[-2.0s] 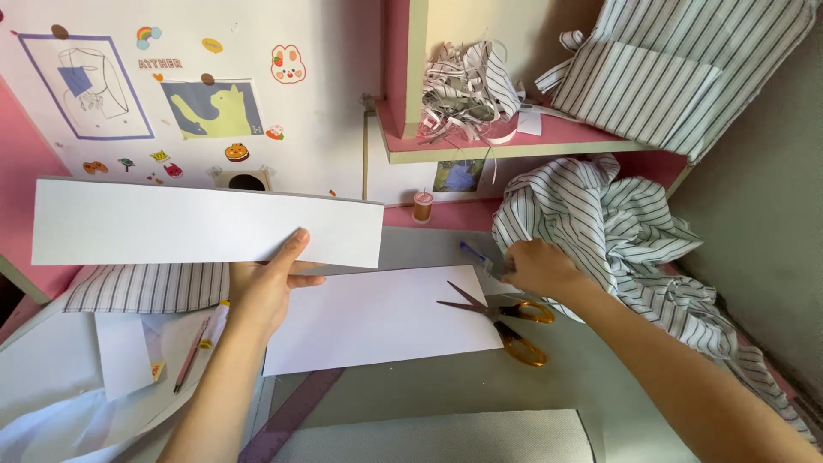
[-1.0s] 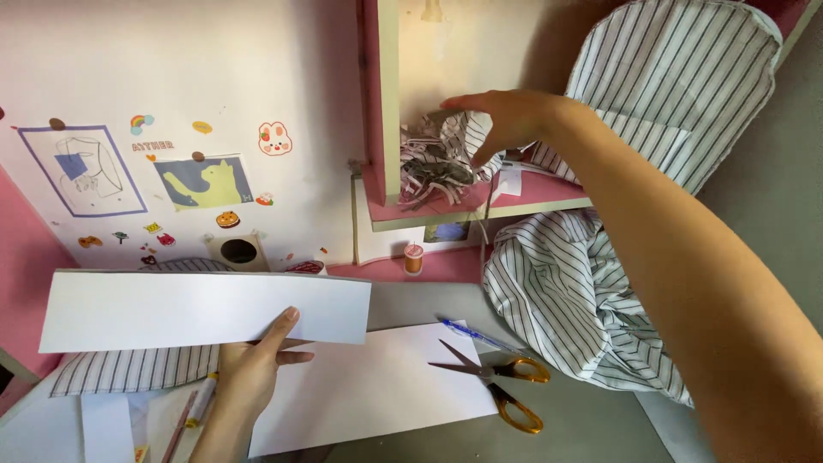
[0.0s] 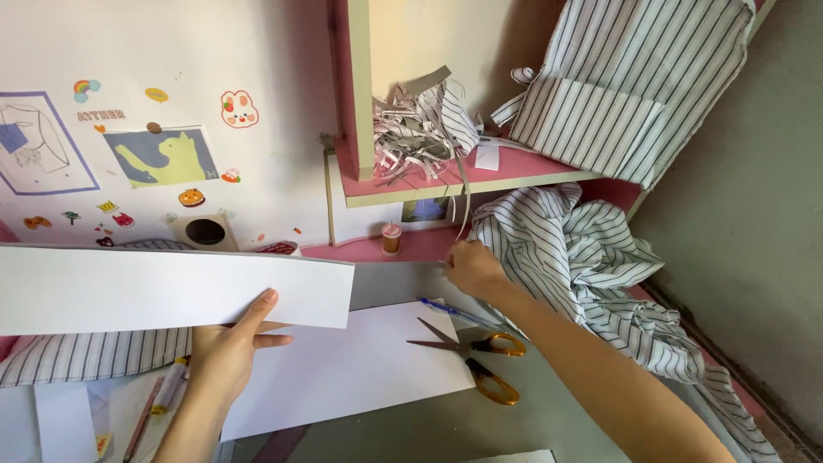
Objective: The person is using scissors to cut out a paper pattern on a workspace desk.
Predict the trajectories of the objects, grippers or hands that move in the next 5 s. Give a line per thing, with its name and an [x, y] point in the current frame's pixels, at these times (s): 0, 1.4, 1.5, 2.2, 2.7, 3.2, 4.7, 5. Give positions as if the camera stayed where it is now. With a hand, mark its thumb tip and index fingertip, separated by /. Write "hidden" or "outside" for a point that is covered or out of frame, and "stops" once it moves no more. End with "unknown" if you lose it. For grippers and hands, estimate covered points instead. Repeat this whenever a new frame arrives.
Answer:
white paper pattern strip backed with gray fabric: [174, 291] [200, 290] [214, 291] [219, 286] [199, 297] [209, 316] [204, 313] [204, 310]
orange-handled scissors: [464, 350] [464, 350] [464, 350] [450, 315] [421, 321] [421, 323] stops
left hand: [273, 296]/[264, 279] [284, 299]/[270, 281] [295, 304]/[284, 294] [305, 309]/[294, 307] [301, 309]/[296, 305] [309, 312]/[308, 312] stops
right hand: [450, 269]/[451, 275] [475, 222]/[471, 233] [491, 354]/[476, 325] [477, 330]/[448, 302] [442, 335]/[406, 314] [444, 342]/[408, 316] [438, 348]/[405, 320] [438, 349]/[406, 321]

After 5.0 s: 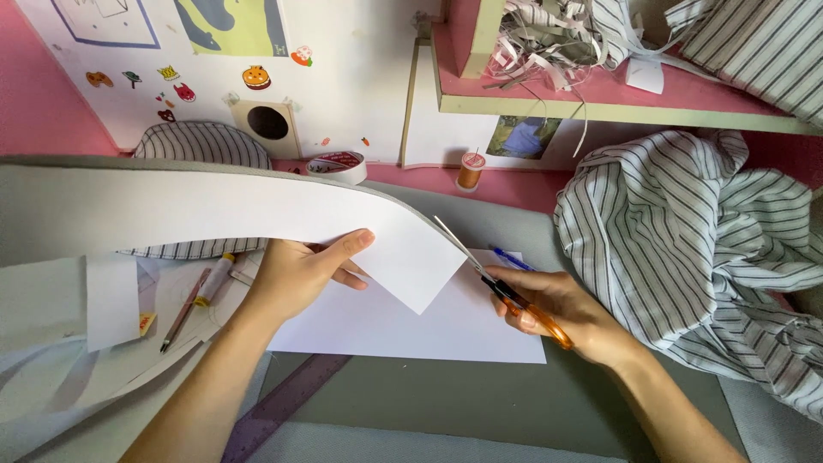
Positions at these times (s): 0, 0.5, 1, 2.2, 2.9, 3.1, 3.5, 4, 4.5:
white paper pattern strip backed with gray fabric: [251, 206] [249, 187] [251, 177] [287, 177] [299, 185] [313, 189] [317, 191] [330, 197] [315, 185]
orange-handled scissors: [494, 283] [493, 286] [492, 287] [484, 293] [491, 298] [492, 304] [491, 306] [487, 295] [494, 298]
left hand: [369, 239]/[367, 234] [364, 240]/[362, 230] [362, 239]/[360, 232] [377, 254]/[370, 231] [382, 256]/[374, 233] [390, 267]/[383, 241] [391, 268]/[386, 240] [393, 253]/[385, 231] [392, 252]/[386, 233]
right hand: [521, 315]/[482, 270] [512, 319]/[483, 277] [510, 322]/[485, 279] [496, 322]/[474, 280] [498, 323]/[471, 283] [487, 325]/[466, 282] [486, 324]/[468, 279] [491, 320]/[472, 275] [497, 323]/[466, 278]

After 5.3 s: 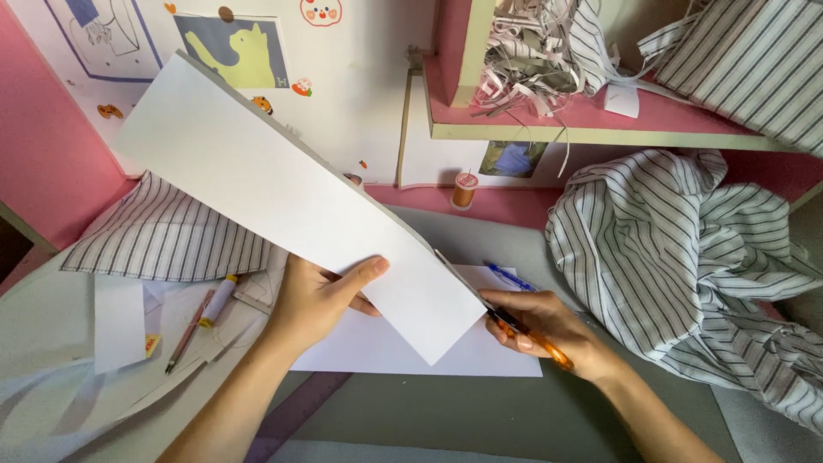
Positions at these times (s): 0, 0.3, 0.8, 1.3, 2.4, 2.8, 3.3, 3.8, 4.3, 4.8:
white paper pattern strip backed with gray fabric: [296, 206] [291, 203] [323, 231] [365, 251] [394, 266] [407, 254] [415, 342] stops
orange-handled scissors: [495, 313] [492, 297] [504, 264] [508, 271] [577, 253] [623, 260] [612, 267] [575, 247] [576, 256] [575, 257]
left hand: [383, 264]/[374, 227] [380, 260]/[376, 249] [370, 234]/[365, 243] [401, 260]/[395, 265] [363, 286]/[361, 261] [334, 236]/[386, 242] [382, 363]/[421, 289] [411, 342]/[386, 344] [403, 326]/[395, 344] [413, 327]/[403, 339]
right hand: [510, 342]/[472, 293] [502, 329]/[477, 285] [513, 283]/[489, 260] [492, 299]/[489, 264] [526, 267]/[565, 231] [556, 270]/[595, 252] [541, 274]/[577, 260] [540, 251]/[547, 243] [524, 270]/[547, 250] [518, 273]/[544, 253]

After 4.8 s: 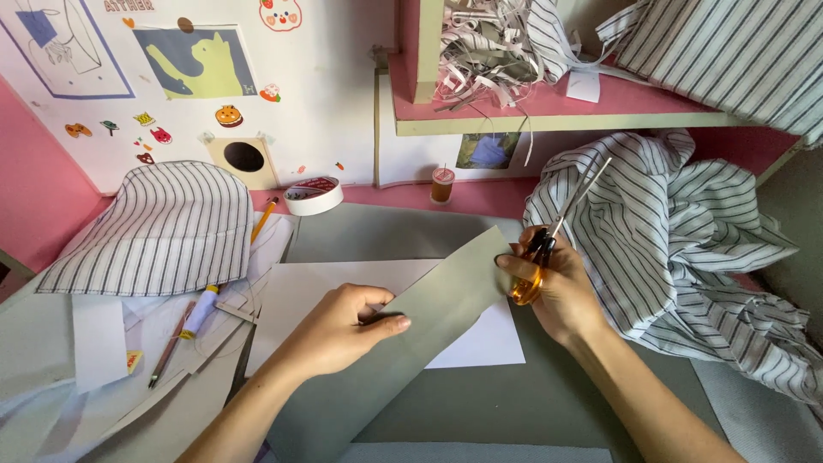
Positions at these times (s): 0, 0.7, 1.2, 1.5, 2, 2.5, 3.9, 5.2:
white paper pattern strip backed with gray fabric: [401, 337] [402, 317] [421, 299] [418, 300] [414, 281] [439, 305] [416, 374] [380, 318]
orange-handled scissors: [545, 242] [555, 241] [580, 234] [574, 237] [582, 237] [668, 306] [538, 317] [518, 300]
left hand: [393, 322]/[384, 334] [356, 332]/[348, 314] [328, 336]/[331, 318] [319, 338]/[324, 317] [300, 291]/[301, 275] [309, 276]/[313, 252] [360, 409]/[360, 336] [319, 364]/[337, 349]
right hand: [491, 261]/[516, 240] [506, 253]/[537, 244] [521, 242]/[565, 233] [518, 247]/[559, 236] [530, 253]/[563, 236] [597, 324]/[655, 314] [516, 340]/[514, 291] [524, 333]/[516, 282]

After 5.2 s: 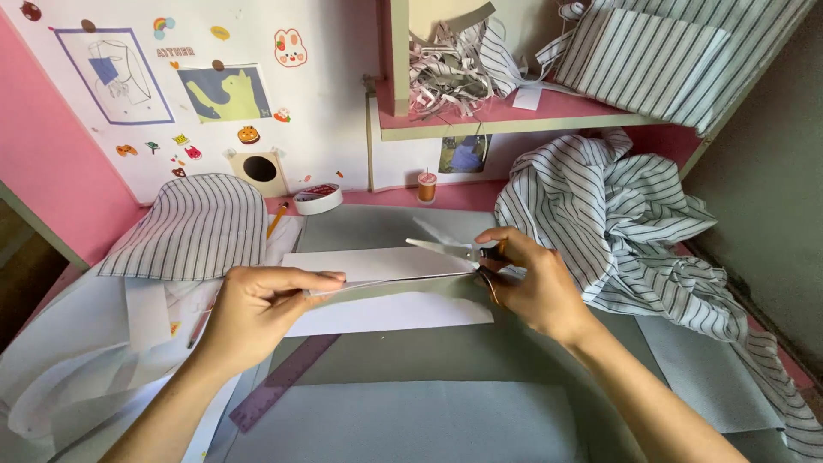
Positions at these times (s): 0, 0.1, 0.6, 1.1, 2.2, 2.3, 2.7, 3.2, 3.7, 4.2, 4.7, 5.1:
white paper pattern strip backed with gray fabric: [373, 268] [379, 288] [406, 342] [414, 341] [408, 343] [407, 349] [425, 361] [420, 385] [422, 385] [424, 394] [422, 388] [410, 391]
orange-handled scissors: [478, 256] [488, 246] [500, 292] [507, 283] [510, 278] [509, 278] [510, 278] [518, 281] stops
left hand: [329, 295]/[342, 283] [304, 302]/[339, 296] [285, 381]/[337, 396] [467, 348]/[475, 304] [418, 330]/[427, 264] [419, 322]/[425, 266] [439, 366]/[444, 298] [453, 419]/[466, 381] [450, 412]/[442, 393] [425, 396]/[440, 382] [403, 418]/[423, 388] [375, 430]/[402, 387]
right hand: [486, 283]/[476, 242] [508, 283]/[492, 236] [500, 330]/[491, 288] [521, 301]/[513, 277] [517, 276]/[502, 273] [521, 266]/[504, 269] [524, 278]/[505, 278] [502, 325]/[486, 301] [448, 359]/[444, 318] [444, 363]/[434, 327] [438, 367]/[431, 330] [437, 368]/[430, 330]

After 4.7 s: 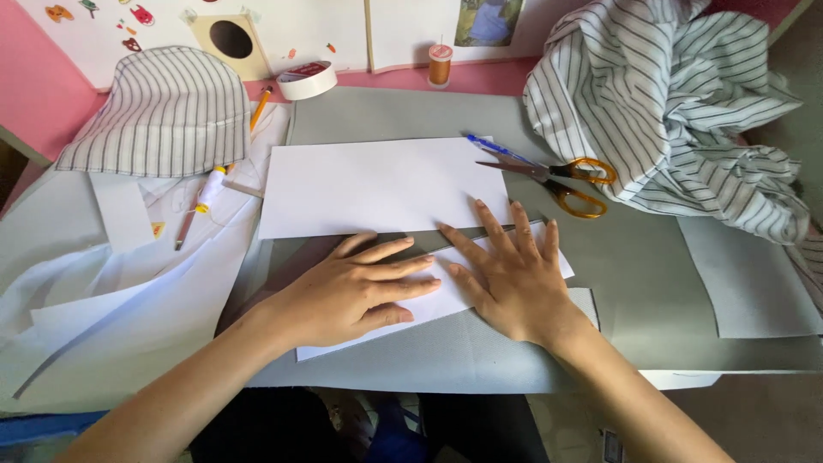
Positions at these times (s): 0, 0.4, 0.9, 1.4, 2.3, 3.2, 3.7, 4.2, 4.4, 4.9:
white paper pattern strip backed with gray fabric: [435, 288] [421, 290] [411, 299] [440, 288] [433, 287] [416, 163] [381, 105] [295, 90] [255, 77] [245, 69]
orange-handled scissors: [545, 174] [545, 174] [545, 174] [545, 174] [555, 176] [502, 150] [444, 96] [462, 109] [463, 135] [442, 175]
left hand: [414, 318]/[436, 288] [384, 329]/[413, 286] [330, 355]/[366, 303] [446, 325]/[455, 279] [363, 333]/[348, 264] [354, 123]/[339, 98] [372, 158]/[360, 89] [340, 131]/[335, 125] [316, 119]/[309, 110] [309, 117]/[313, 131]
right hand: [453, 266]/[445, 227] [451, 267]/[443, 228] [433, 306]/[445, 225] [420, 286]/[415, 225] [578, 201]/[569, 152] [490, 188]/[488, 136] [419, 134]/[429, 87] [433, 131]/[432, 117] [447, 162]/[444, 131] [426, 197]/[406, 178]

